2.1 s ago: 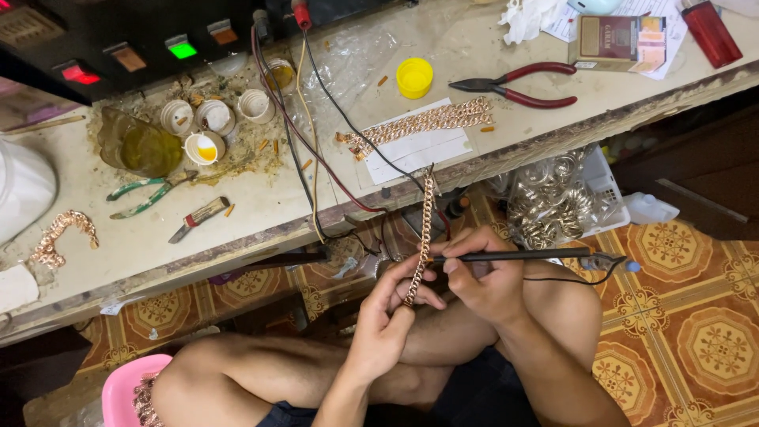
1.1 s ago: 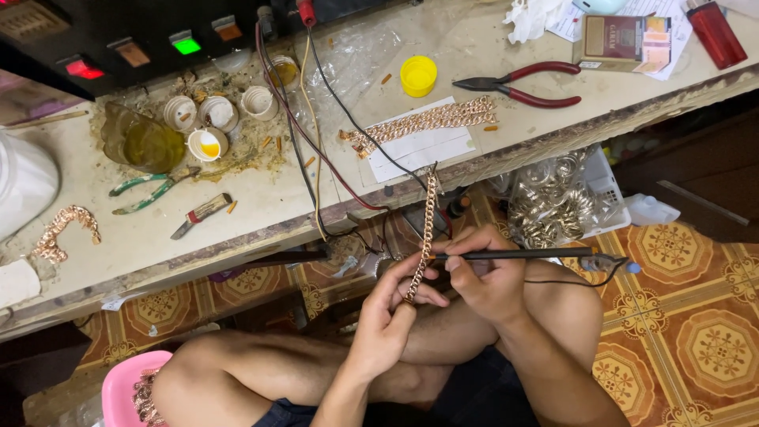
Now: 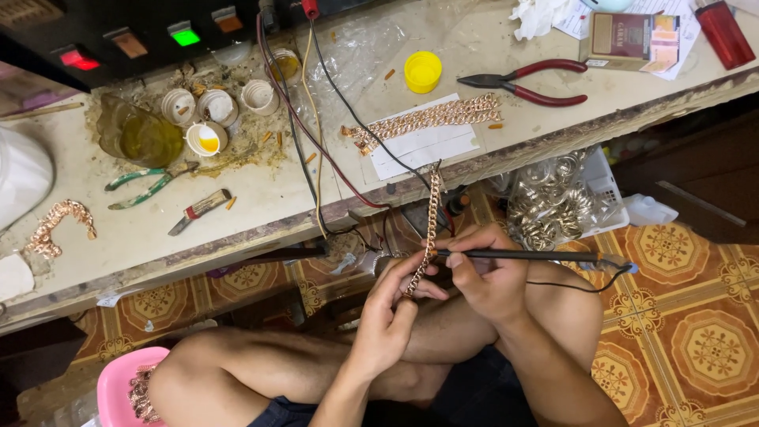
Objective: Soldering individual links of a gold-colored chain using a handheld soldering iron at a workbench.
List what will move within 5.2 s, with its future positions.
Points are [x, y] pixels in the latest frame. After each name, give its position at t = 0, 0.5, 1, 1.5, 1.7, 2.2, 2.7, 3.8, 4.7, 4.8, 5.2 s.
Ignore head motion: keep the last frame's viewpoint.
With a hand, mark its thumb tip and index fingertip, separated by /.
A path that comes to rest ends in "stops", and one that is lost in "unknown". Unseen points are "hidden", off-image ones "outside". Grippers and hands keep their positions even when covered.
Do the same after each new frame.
black corded soldering pen: [517, 255] [518, 256] [514, 259] [516, 261] [516, 262] [517, 267] [520, 276] stops
left hand: [409, 300]/[425, 250] [412, 302]/[424, 255] [415, 300]/[424, 259] [421, 299]/[426, 259] [422, 296]/[426, 259] [422, 299]/[427, 259] [426, 302]/[427, 259] stops

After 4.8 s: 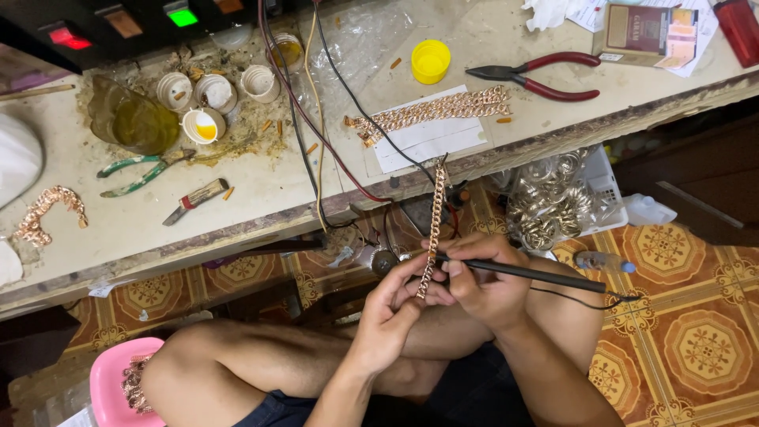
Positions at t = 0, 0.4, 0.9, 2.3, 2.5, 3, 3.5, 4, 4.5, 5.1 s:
black corded soldering pen: [522, 272] [522, 272] [528, 250] [527, 249] [527, 249] [527, 247] [527, 246] [528, 248] [525, 251] [522, 252]
right hand: [453, 260]/[456, 255] [453, 262]/[458, 256] [461, 245]/[466, 239] [461, 244]/[465, 243] [461, 246]/[464, 243] [462, 244]/[465, 239] [462, 245]/[465, 239] [460, 245]/[465, 240] [458, 248]/[462, 243] [456, 250]/[458, 243]

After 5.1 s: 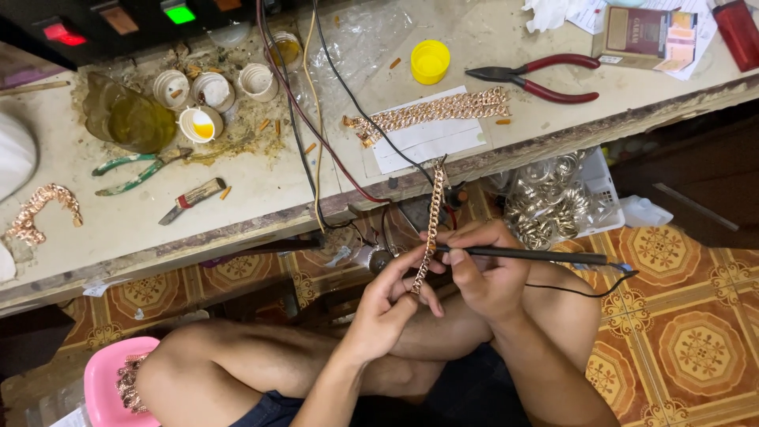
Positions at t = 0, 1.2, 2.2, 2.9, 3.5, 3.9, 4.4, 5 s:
black corded soldering pen: [522, 254] [522, 255] [524, 287] [524, 283] [541, 258] [537, 239] stops
right hand: [455, 251]/[457, 245] [456, 253]/[460, 244] [457, 258]/[460, 254] [455, 257]/[459, 252] [469, 243]/[475, 239] [468, 237]/[471, 236] stops

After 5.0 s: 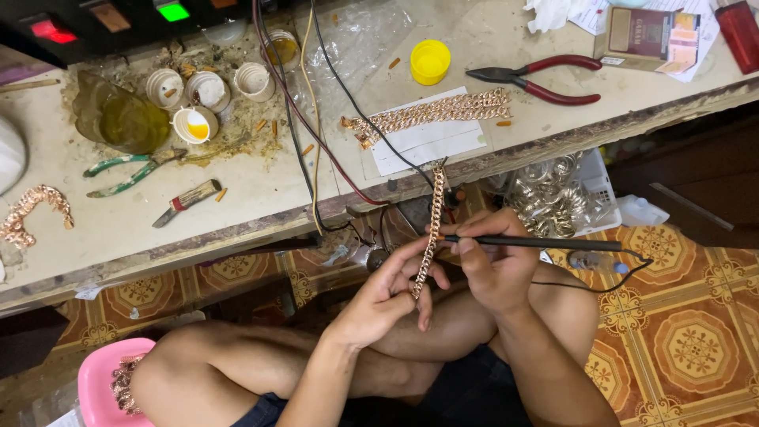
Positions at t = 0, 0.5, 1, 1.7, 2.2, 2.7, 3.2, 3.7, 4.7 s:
black corded soldering pen: [531, 242] [532, 241] [534, 240] [531, 241] [524, 241] [524, 241] [525, 241] [526, 246] [522, 258]

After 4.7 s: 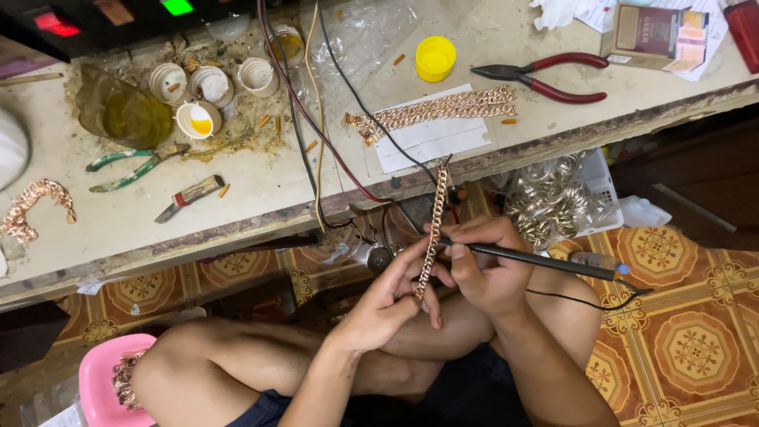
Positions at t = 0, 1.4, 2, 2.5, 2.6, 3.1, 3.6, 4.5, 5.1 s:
black corded soldering pen: [527, 257] [222, 71] [199, 92] [519, 200] [538, 220] stops
gold-colored link chain: [435, 234] [439, 193] [457, 184] [423, 236] [423, 235] [426, 231] [430, 230] stops
left hand: [424, 299]/[432, 238] [418, 264]/[425, 237] [432, 287]/[450, 246] [419, 304]/[431, 233] [422, 305]/[428, 228] [425, 298]/[430, 226] [422, 294]/[431, 227] [423, 293]/[431, 228] [412, 286]/[431, 228]
right hand: [459, 245]/[463, 238] [174, 101]/[196, 111] [164, 122]/[189, 118] [454, 188]/[454, 158] [472, 210]/[473, 195] [461, 231]/[464, 225] stops

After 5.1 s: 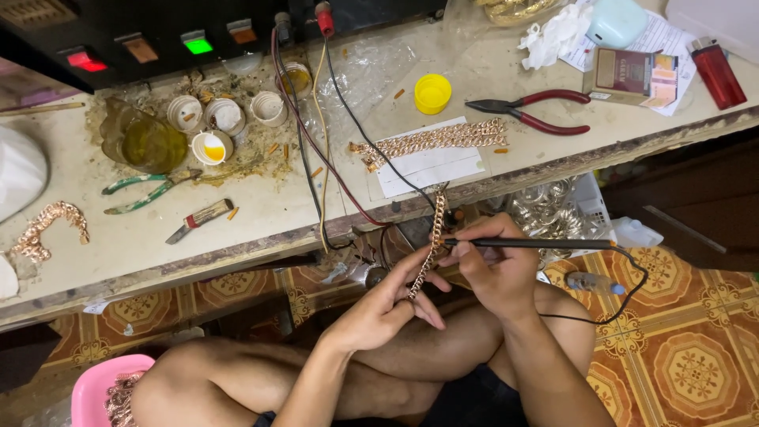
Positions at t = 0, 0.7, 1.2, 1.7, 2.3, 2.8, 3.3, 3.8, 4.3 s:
left hand: [414, 303]/[432, 247] [417, 309]/[433, 248] [426, 311]/[434, 247] [429, 313]/[434, 247] stops

